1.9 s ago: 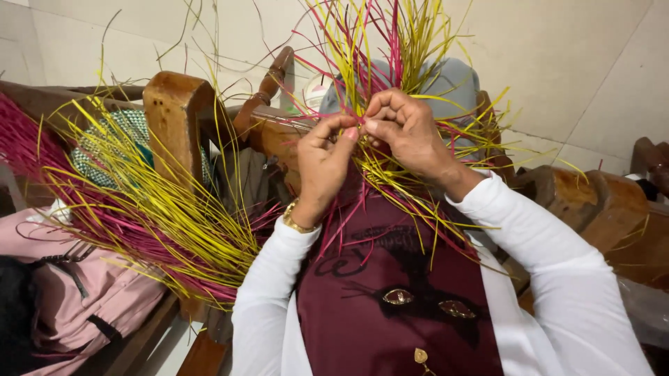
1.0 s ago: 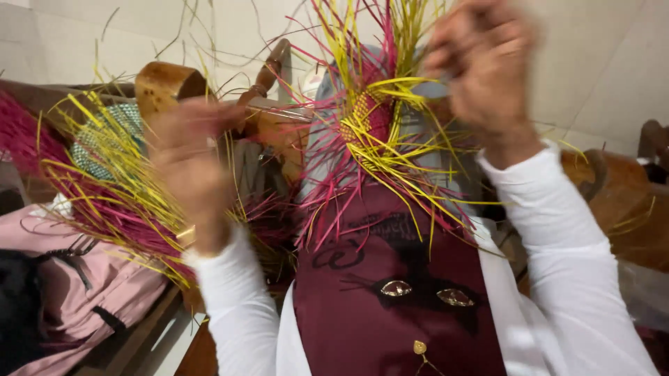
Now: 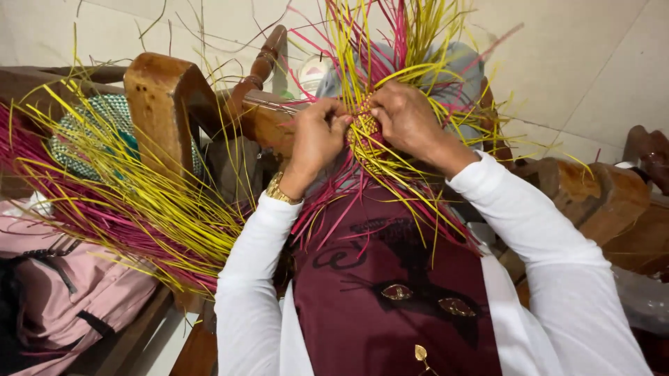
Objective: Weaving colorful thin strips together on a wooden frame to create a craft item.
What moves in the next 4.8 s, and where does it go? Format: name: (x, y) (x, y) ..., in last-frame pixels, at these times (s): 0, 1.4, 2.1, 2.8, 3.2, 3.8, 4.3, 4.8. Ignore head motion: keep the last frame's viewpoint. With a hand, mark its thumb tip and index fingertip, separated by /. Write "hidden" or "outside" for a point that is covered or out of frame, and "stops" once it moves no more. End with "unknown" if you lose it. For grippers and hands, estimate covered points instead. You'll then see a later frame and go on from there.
yellow and pink woven piece with loose strip ends: (368, 127) (369, 129) (370, 125) (373, 127) (371, 132) (373, 130) (379, 119) (382, 115)
left hand: (349, 119)/(347, 115) (349, 122)/(348, 132) (351, 125)/(352, 136) (353, 124)/(356, 135) (352, 130)/(352, 140) (363, 128)/(357, 131) (351, 117)/(351, 129) (361, 121)/(359, 122)
right hand: (374, 112)/(372, 109) (370, 128)/(351, 109) (366, 126)/(358, 114) (366, 138)/(354, 111) (360, 124)/(354, 118) (367, 111)/(362, 108) (363, 135)/(358, 136) (376, 139)/(371, 148)

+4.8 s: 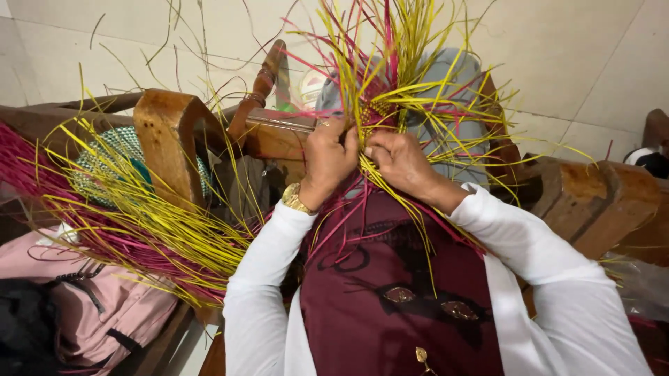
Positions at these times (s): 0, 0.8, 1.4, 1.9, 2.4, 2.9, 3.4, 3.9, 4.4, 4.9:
yellow and pink woven piece with loose strip ends: (375, 123) (372, 136) (368, 141) (362, 139) (363, 139) (365, 139) (365, 137) (370, 135) (371, 136) (374, 129)
left hand: (355, 130)/(353, 132) (347, 133)/(351, 134) (344, 134)/(346, 145) (337, 146)/(343, 144) (340, 147)/(347, 148) (348, 149)/(346, 150) (337, 142)/(343, 143) (354, 137)/(354, 135) (353, 133)/(351, 141) (355, 129)/(357, 138)
right hand: (372, 148)/(367, 156) (353, 115)/(349, 117) (355, 170)/(357, 144) (349, 147)/(342, 132) (350, 155)/(339, 137) (343, 132)/(336, 133) (348, 145)/(343, 146) (352, 159)/(361, 148) (373, 121)/(370, 113) (374, 176)/(368, 170)

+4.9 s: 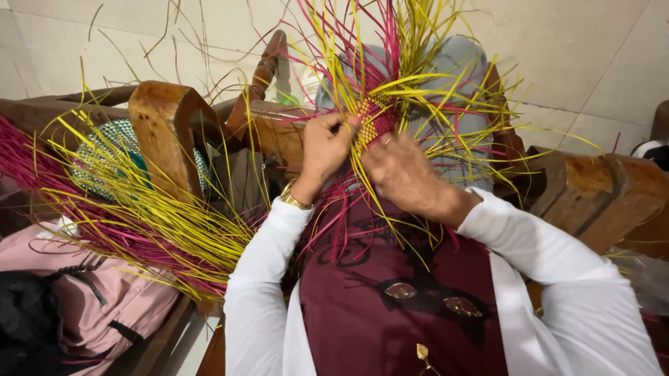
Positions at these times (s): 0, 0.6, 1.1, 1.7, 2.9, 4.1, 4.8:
yellow and pink woven piece with loose strip ends: (373, 121) (369, 125) (374, 125) (374, 123) (365, 133) stops
left hand: (354, 121)/(357, 131) (354, 121)/(351, 119) (354, 132)/(359, 116) (354, 129)/(340, 132) (345, 131)/(349, 130) stops
right hand: (374, 168)/(368, 163) (341, 144)/(331, 114) (358, 124)/(355, 122) (289, 199)/(282, 201) (354, 113)/(350, 115) (349, 123)/(351, 118) (350, 124)/(354, 117)

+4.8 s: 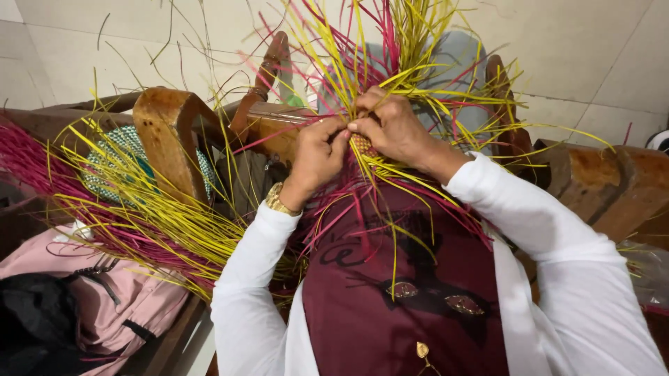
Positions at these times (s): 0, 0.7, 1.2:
right hand: (351, 124)/(355, 117) (355, 123)/(361, 118) (360, 110)/(353, 111)

